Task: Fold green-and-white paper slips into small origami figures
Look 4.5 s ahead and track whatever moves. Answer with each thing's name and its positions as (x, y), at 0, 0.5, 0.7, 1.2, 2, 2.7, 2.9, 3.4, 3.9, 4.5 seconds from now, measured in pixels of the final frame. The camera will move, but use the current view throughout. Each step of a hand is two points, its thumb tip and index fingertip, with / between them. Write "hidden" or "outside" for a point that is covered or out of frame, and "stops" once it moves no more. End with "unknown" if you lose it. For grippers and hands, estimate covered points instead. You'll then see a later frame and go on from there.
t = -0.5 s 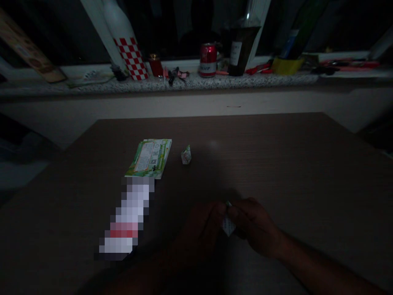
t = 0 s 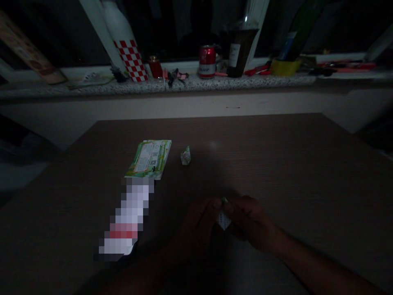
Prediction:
green-and-white folded paper slip: (224, 215) (224, 214) (225, 213) (222, 214) (220, 219) (221, 212) (222, 202) (221, 199) stops
left hand: (220, 199)/(220, 226) (221, 199)/(219, 224) (223, 198)/(222, 222) (220, 197)/(217, 218) (223, 202)/(216, 222) (219, 193)/(218, 220) (219, 196)/(218, 218) (225, 205)/(229, 222) (223, 205)/(228, 221) (219, 201)/(222, 215)
right hand: (225, 206)/(230, 229) (225, 207)/(228, 232) (227, 206)/(230, 233) (224, 206)/(228, 229) (221, 215)/(231, 234) (223, 207)/(226, 225) (225, 201)/(228, 218) stops

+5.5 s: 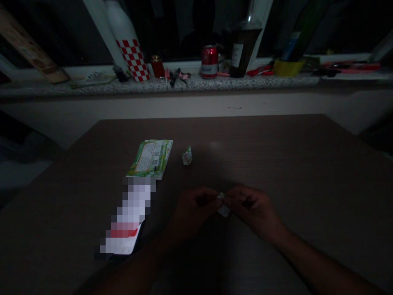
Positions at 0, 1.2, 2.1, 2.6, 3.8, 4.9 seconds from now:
green-and-white folded paper slip: (223, 206) (222, 193) (222, 199) (222, 204) stops
left hand: (224, 202)/(223, 201) (225, 204)/(224, 197) (217, 198)/(220, 196) (222, 200)/(223, 203) (224, 199)/(223, 203) (219, 199)/(219, 203)
right hand: (224, 199)/(224, 205) (223, 204)/(224, 199) (229, 197)/(226, 188) (223, 203)/(221, 203) (223, 202)/(221, 201) (227, 198)/(226, 203)

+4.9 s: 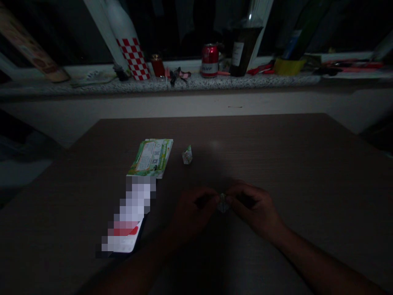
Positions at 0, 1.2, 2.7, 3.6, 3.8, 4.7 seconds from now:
green-and-white folded paper slip: (222, 203) (233, 194) (227, 205) (227, 209) (225, 201) (228, 195)
left hand: (219, 198)/(220, 202) (219, 202)/(222, 206) (227, 202)/(223, 209) (227, 204)/(223, 210) (223, 198)/(221, 205) (226, 201)/(225, 205)
right hand: (227, 197)/(226, 201) (242, 177)/(242, 184) (231, 204)/(239, 224) (235, 197)/(243, 222) (230, 203)/(241, 225) (227, 207)/(227, 224)

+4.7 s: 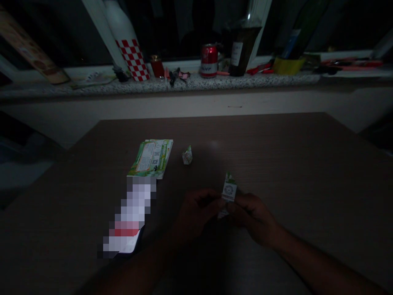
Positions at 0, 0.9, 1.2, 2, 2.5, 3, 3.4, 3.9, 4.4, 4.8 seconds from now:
green-and-white folded paper slip: (228, 195) (226, 193) (225, 195) (223, 200) (220, 205) (221, 211) (222, 217) (218, 212) (219, 218) (226, 188)
left hand: (225, 201)/(225, 205) (225, 200)/(224, 205) (223, 200)/(225, 205) (222, 198)/(223, 199) (222, 199)/(220, 199) (222, 199)/(220, 198) (220, 196)/(221, 196) (215, 189)/(215, 191) (217, 191)/(215, 196) (219, 191)/(218, 201)
right hand: (227, 207)/(227, 224) (223, 204)/(223, 216) (223, 204)/(226, 214) (224, 199)/(225, 201) (223, 198)/(225, 199) (223, 199)/(224, 199) (221, 199)/(222, 200) (224, 198)/(220, 197) (223, 201)/(219, 199) (225, 200)/(225, 200)

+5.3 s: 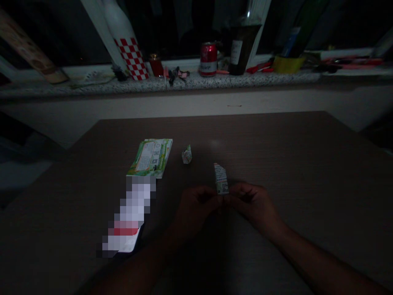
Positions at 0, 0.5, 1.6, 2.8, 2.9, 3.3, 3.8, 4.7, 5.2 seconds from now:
green-and-white folded paper slip: (222, 183) (221, 188) (221, 202) (218, 203) (218, 202) (223, 198) (220, 201) (217, 199) (218, 197)
left hand: (224, 199)/(222, 202) (222, 196)/(221, 199) (222, 196)/(220, 197) (214, 186)/(214, 186) (216, 188)/(216, 186) (221, 194)/(221, 189) (219, 196)/(217, 186) (216, 200)/(215, 192) (220, 200)/(215, 189)
right hand: (222, 199)/(227, 200) (222, 198)/(225, 201) (222, 198)/(226, 200) (218, 211)/(216, 193) (219, 208)/(216, 192) (225, 197)/(222, 196) (223, 196)/(224, 195) (226, 201)/(214, 197) (226, 200)/(215, 197)

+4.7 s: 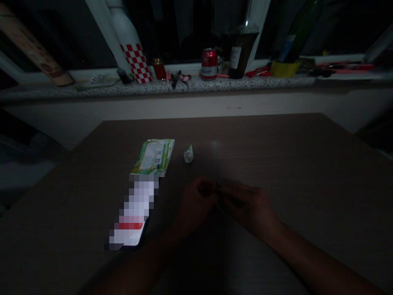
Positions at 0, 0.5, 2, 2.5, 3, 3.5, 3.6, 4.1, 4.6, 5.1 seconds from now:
green-and-white folded paper slip: (217, 195) (218, 193) (217, 191) (211, 179) (198, 153) stops
left hand: (217, 196)/(216, 189) (221, 195)/(216, 186) (220, 194)/(217, 178) (211, 181)/(210, 174) (206, 182)/(203, 175) (205, 183)/(203, 175) (206, 184)/(203, 175) (169, 170)/(166, 162) (165, 166)/(160, 168) (157, 172)/(159, 171)
right hand: (226, 197)/(214, 193) (226, 196)/(216, 192) (220, 201)/(212, 198) (214, 186)/(211, 187) (200, 156)/(201, 155) (199, 155)/(198, 150) (200, 153)/(201, 152) (200, 153)/(203, 158) (192, 168)/(194, 171) (162, 178)/(162, 170)

